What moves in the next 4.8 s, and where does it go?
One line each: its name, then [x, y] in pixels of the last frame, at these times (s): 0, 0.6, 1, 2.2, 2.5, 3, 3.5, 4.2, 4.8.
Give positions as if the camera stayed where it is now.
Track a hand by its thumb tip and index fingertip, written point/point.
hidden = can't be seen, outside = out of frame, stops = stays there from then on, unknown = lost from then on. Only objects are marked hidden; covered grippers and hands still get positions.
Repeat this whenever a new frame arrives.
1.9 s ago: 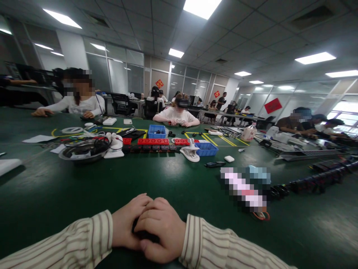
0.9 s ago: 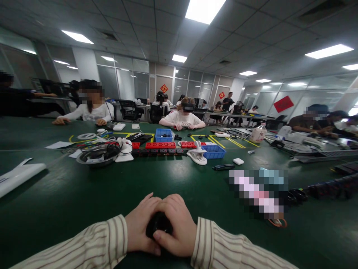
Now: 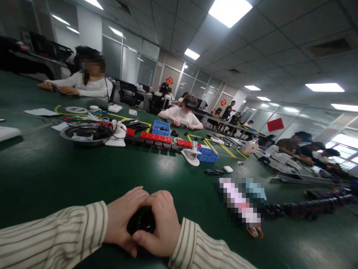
left hand: [141, 250]/[153, 207] [136, 243]/[153, 216] [141, 238]/[146, 219] [136, 235]/[148, 223] [139, 241]/[155, 208] [135, 234]/[149, 221] [139, 253]/[155, 208] [140, 249]/[153, 209] [142, 244]/[157, 207]
right hand: [133, 242]/[140, 208] [132, 240]/[131, 231] [126, 233]/[141, 217] [132, 233]/[136, 222] [131, 238]/[136, 218] [135, 233]/[136, 223] [128, 234]/[144, 213] [128, 235]/[143, 214] [133, 246]/[136, 219]

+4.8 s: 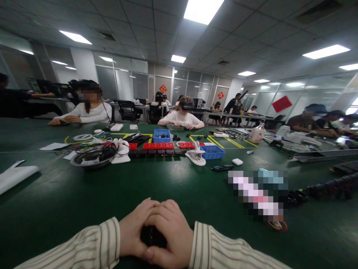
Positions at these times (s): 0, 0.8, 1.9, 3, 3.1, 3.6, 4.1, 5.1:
left hand: [157, 255]/[167, 215] [151, 248]/[161, 235] [156, 255]/[164, 214] [152, 241]/[159, 229] [150, 241]/[159, 232] [157, 247]/[159, 222] [153, 248]/[168, 214] [158, 266]/[164, 211]
right hand: [142, 257]/[144, 230] [149, 248]/[146, 238] [138, 247]/[151, 223] [146, 241]/[152, 223] [147, 244]/[149, 230] [134, 252]/[152, 224] [144, 251]/[142, 230] [147, 244]/[150, 217]

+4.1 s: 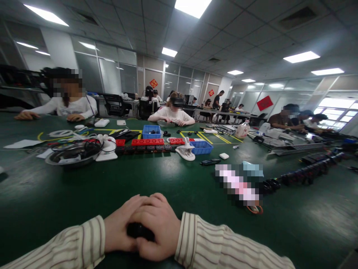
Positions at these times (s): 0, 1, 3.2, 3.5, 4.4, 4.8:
black plastic ring nut: [140, 231] [144, 224] [141, 232] [143, 229] [144, 228] [142, 232]
left hand: [142, 241]/[156, 208] [146, 258]/[153, 205] [140, 240]/[152, 222] unknown
right hand: [131, 245]/[128, 225] [132, 238]/[137, 212] [134, 242]/[135, 230] [124, 249]/[134, 220] [125, 250]/[137, 221] [130, 247]/[137, 229]

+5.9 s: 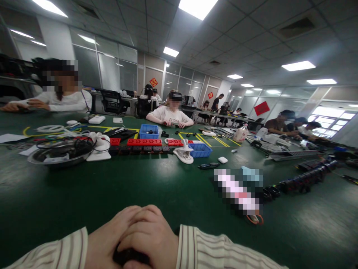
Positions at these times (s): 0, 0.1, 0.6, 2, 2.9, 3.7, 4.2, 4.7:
black threaded plastic fitting body: [131, 249] [131, 250] hidden [130, 245] [128, 248] [135, 210] [131, 233] [306, 268]
black plastic ring nut: [131, 257] [133, 247] [130, 245] [133, 242] [130, 246] [165, 196] stops
left hand: outside/[153, 221] outside/[148, 225] [126, 258]/[143, 241] outside/[146, 225] [136, 266]/[146, 234] [123, 189]/[131, 179] [123, 192]/[123, 190] [130, 205]/[117, 214]
right hand: outside/[120, 251] outside/[126, 237] [123, 256]/[125, 242] [108, 268]/[131, 235] outside/[129, 234] [160, 197]/[162, 184] [128, 248]/[115, 240] [298, 261]/[295, 251]

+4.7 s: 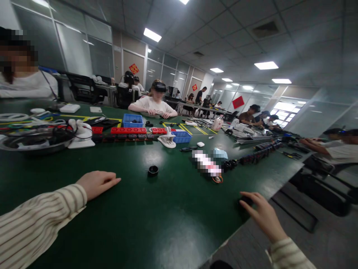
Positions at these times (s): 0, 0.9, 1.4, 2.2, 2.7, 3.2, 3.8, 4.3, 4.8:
black threaded plastic fitting body: [244, 204] [234, 175] stops
black plastic ring nut: [153, 171] [153, 171] [153, 171] [194, 205] [250, 191] [248, 182] [246, 171] [239, 174] [236, 172]
left hand: [121, 179]/[109, 187] [120, 181]/[110, 188] [120, 177]/[110, 186] [121, 183]/[121, 168] unknown
right hand: [238, 198]/[238, 194] [231, 173]/[233, 171] [140, 189]/[150, 165] [197, 215]/[189, 204] [247, 186]/[247, 184] unknown

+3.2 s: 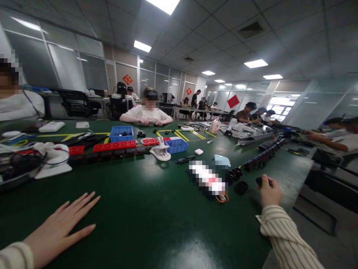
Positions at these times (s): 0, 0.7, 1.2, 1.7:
black plastic ring nut: [258, 194] [254, 181] [247, 185] [243, 187]
left hand: [91, 223]/[97, 199] [89, 222]/[96, 198] [89, 221]/[96, 197] [97, 219]/[101, 196]

